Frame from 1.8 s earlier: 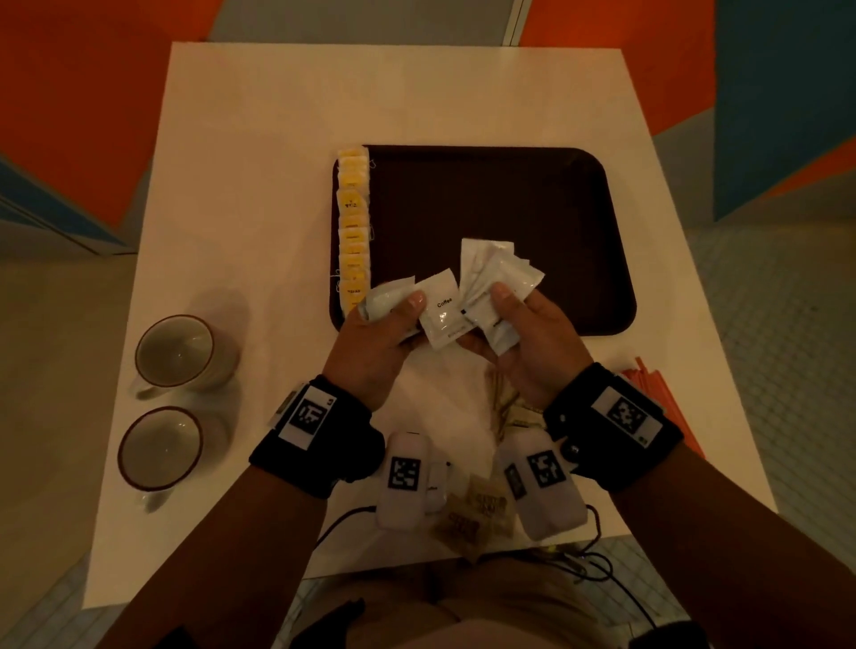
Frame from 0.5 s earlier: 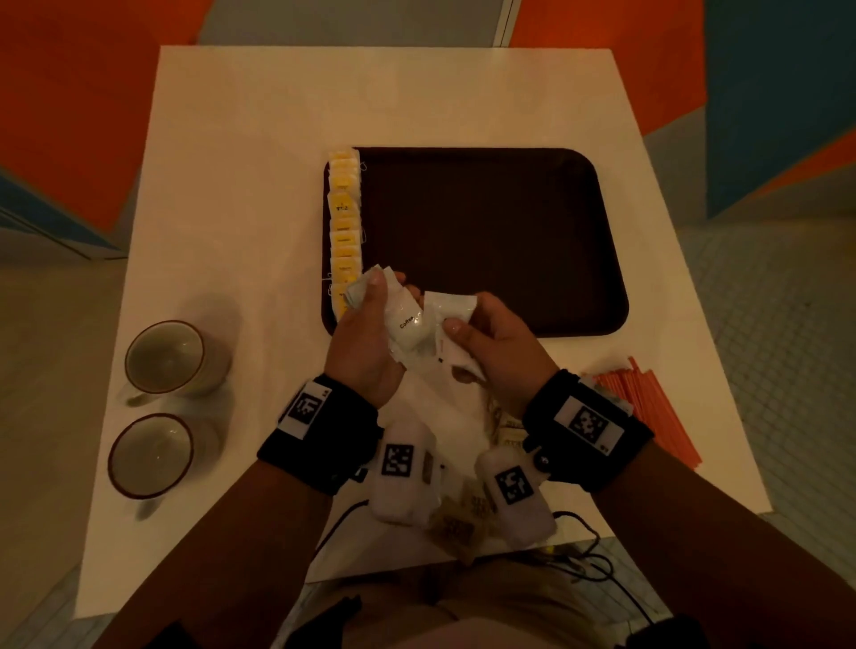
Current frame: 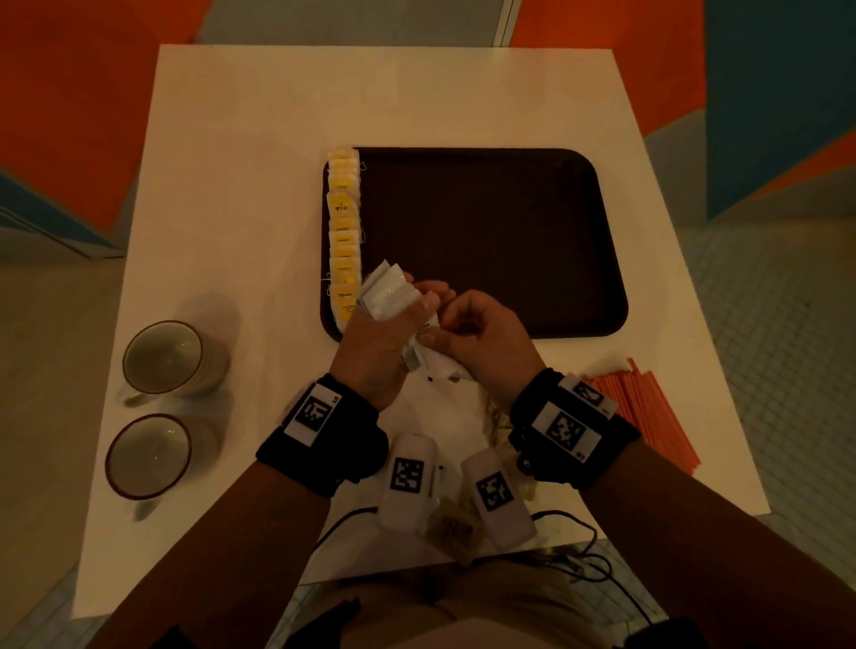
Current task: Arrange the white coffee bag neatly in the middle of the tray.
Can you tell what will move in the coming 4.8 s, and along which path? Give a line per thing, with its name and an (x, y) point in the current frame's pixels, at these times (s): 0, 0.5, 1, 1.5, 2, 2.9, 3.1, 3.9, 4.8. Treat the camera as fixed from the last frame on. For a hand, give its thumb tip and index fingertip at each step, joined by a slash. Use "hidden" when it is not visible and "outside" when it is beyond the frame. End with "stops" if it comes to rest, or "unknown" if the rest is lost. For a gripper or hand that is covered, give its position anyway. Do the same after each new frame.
bunch of white coffee packets: (408, 318) (421, 348) (410, 346) (412, 340) (411, 342) (413, 326) (399, 309) (427, 243) (410, 171)
left hand: (426, 292)/(422, 281) (435, 318)/(441, 325) (377, 279)/(421, 303) (391, 274)/(447, 289) (441, 315)/(450, 310) (449, 351)/(455, 316) (435, 332)/(438, 289) (457, 290)/(436, 232) (437, 196)/(407, 146)
right hand: (421, 332)/(444, 325) (438, 340)/(441, 308) (429, 327)/(418, 314) (396, 364)/(392, 274) (403, 373)/(390, 301) (420, 375)/(408, 277) (430, 308)/(441, 265) (434, 271)/(428, 238) (423, 180)/(420, 153)

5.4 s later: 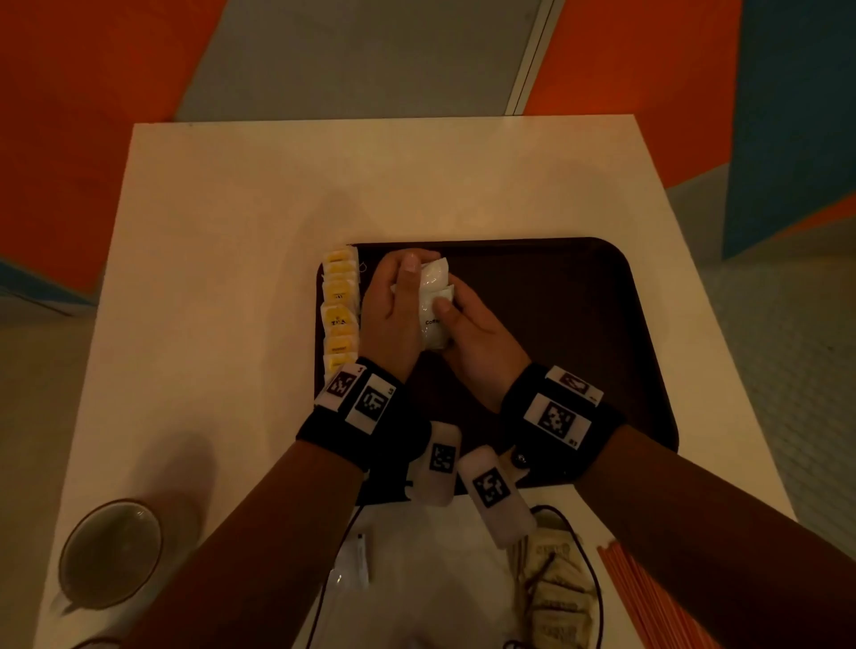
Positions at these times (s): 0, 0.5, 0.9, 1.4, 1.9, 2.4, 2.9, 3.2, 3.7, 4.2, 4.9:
bunch of white coffee packets: (433, 300) (429, 309) (415, 278) (420, 283) (418, 301) (419, 309) (424, 313) (425, 312) (420, 313) (417, 317) (414, 321)
left hand: (409, 257)/(433, 255) (419, 285)/(415, 257) (400, 263)/(394, 244) (400, 266)/(400, 253) (395, 309)/(399, 283) (393, 316)/(391, 278) (388, 314)/(387, 276) (394, 311)/(397, 273) (392, 284)/(388, 248) (391, 279)/(387, 238) (388, 293)/(397, 287)
right hand: (432, 298)/(420, 271) (437, 299)/(430, 283) (415, 264)/(403, 259) (412, 275)/(425, 272) (436, 318)/(437, 299) (430, 309)/(437, 325) (440, 312)/(439, 333) (450, 299)/(444, 294) (439, 294)/(422, 275) (444, 300)/(427, 275) (428, 308)/(420, 282)

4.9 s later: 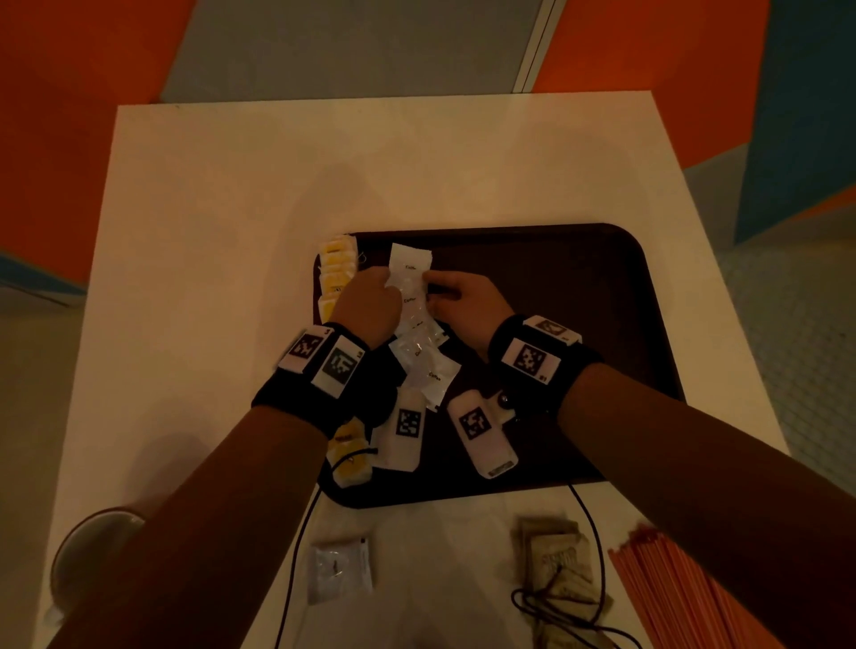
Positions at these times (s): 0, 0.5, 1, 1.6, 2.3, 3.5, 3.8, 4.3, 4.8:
left hand: (390, 288)/(398, 280) (397, 275)/(410, 267) (393, 283)/(403, 275) (401, 334)/(396, 296) (396, 355)/(387, 313) (395, 326)/(369, 285) (398, 354)/(392, 309) (413, 376)/(400, 335) (398, 355)/(402, 338)
right hand: (431, 303)/(422, 274) (427, 294)/(415, 262) (435, 304)/(423, 277) (449, 351)/(425, 323) (452, 381)/(425, 367) (435, 351)/(426, 312) (443, 359)/(441, 332) (425, 401)/(436, 375) (427, 366)/(432, 336)

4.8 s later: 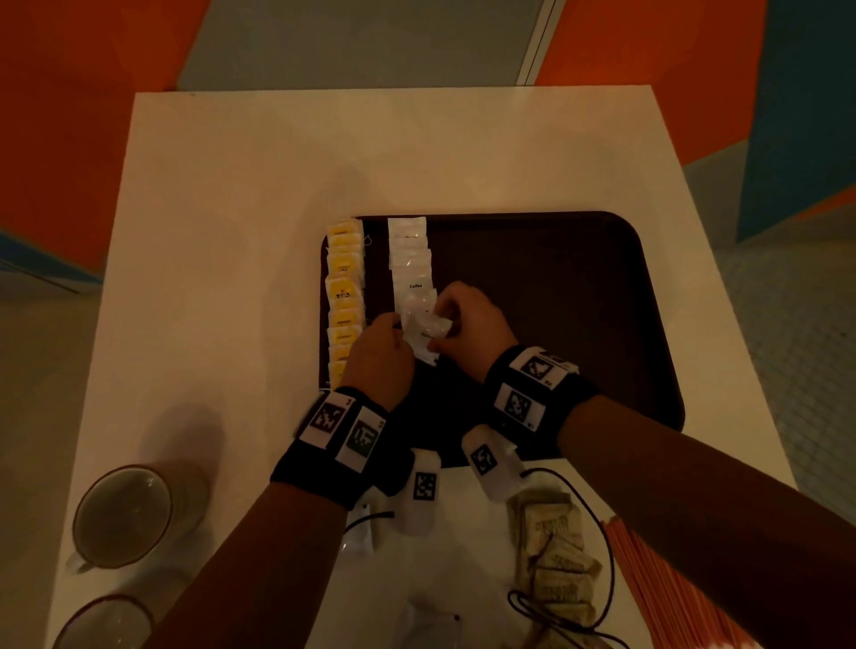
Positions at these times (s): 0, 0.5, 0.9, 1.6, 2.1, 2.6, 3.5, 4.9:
left hand: (402, 330)/(405, 316) (398, 330)/(409, 330) (404, 329)/(418, 310) (405, 311)/(402, 271) (405, 295)/(413, 257) (407, 339)/(417, 292) (410, 334)/(416, 289) (408, 344)/(411, 298)
right hand: (429, 343)/(434, 314) (435, 338)/(434, 297) (435, 334)/(426, 296) (442, 313)/(429, 275) (447, 309)/(440, 271) (437, 333)/(428, 294) (439, 336)/(429, 294) (443, 342)/(431, 304)

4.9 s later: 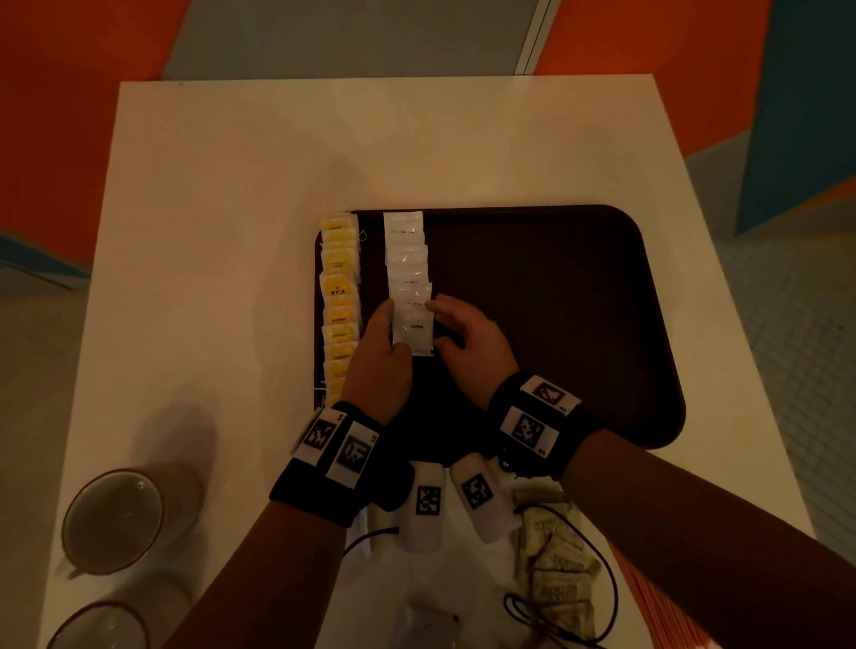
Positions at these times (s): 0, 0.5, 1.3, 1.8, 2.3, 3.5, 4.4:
white coffee packet: (357, 538) (351, 537) (341, 535) (318, 523) (323, 529) (341, 420) (333, 393)
small stack of white coffee packets: (428, 626) (428, 626) (428, 626) (433, 642) (383, 550) (418, 397) (378, 411)
left hand: (404, 342)/(408, 295) (396, 340)/(406, 288) (340, 528)/(334, 510) (314, 532)/(330, 514) (332, 515)/(353, 485) (351, 399)/(364, 374) (349, 382)/(371, 361)
right hand: (441, 340)/(427, 301) (446, 340)/(428, 305) (373, 595)/(352, 567) (434, 644)/(390, 629) (388, 544)/(359, 534) (430, 388)/(394, 368) (396, 402)/(366, 382)

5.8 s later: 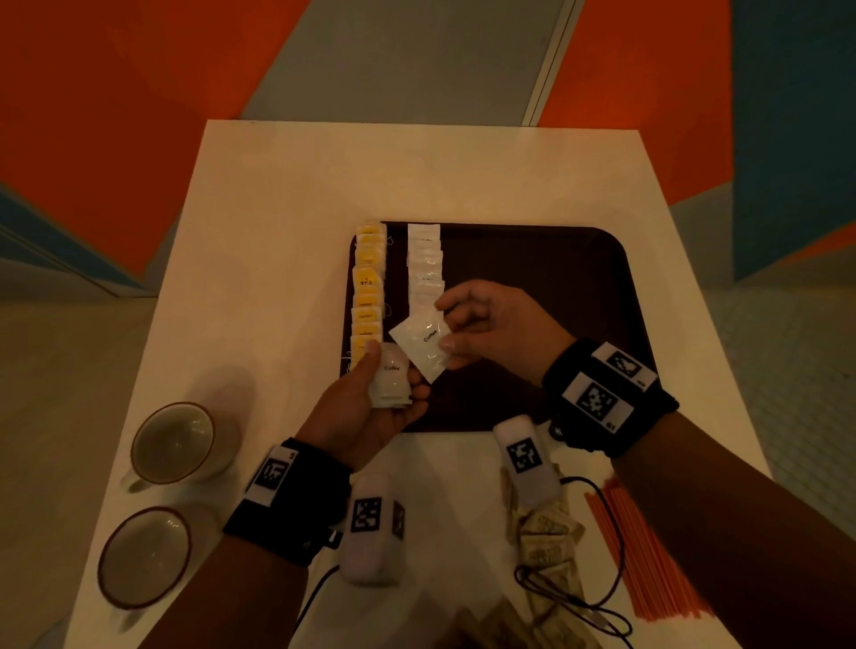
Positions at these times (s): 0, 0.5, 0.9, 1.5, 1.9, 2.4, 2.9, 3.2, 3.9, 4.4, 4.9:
white coffee packet: (389, 376) (406, 358) (434, 358) (436, 337) (434, 366) (435, 378) (434, 384) (434, 384) (433, 396) stops
small stack of white coffee packets: (425, 340) (411, 346) (432, 343) (434, 324) (431, 332) (430, 339) (431, 342) (430, 342) (429, 349) (430, 351) (433, 356)
left hand: (374, 337)/(414, 343) (412, 325)/(437, 316) (443, 332)/(442, 322) (418, 323)/(416, 319) (419, 353)/(419, 321) (418, 364)/(421, 334) (424, 342)/(422, 300) (429, 335)/(421, 300) (422, 370)/(425, 330) (419, 371)/(414, 327) (422, 376)/(422, 335)
right hand: (443, 343)/(436, 310) (416, 369)/(409, 344) (439, 339)/(430, 335) (439, 322)/(437, 315) (444, 353)/(444, 318) (453, 362)/(448, 328) (463, 337)/(455, 301) (454, 333)/(444, 297) (440, 382)/(452, 360) (432, 390)/(444, 367) (435, 394)/(440, 378)

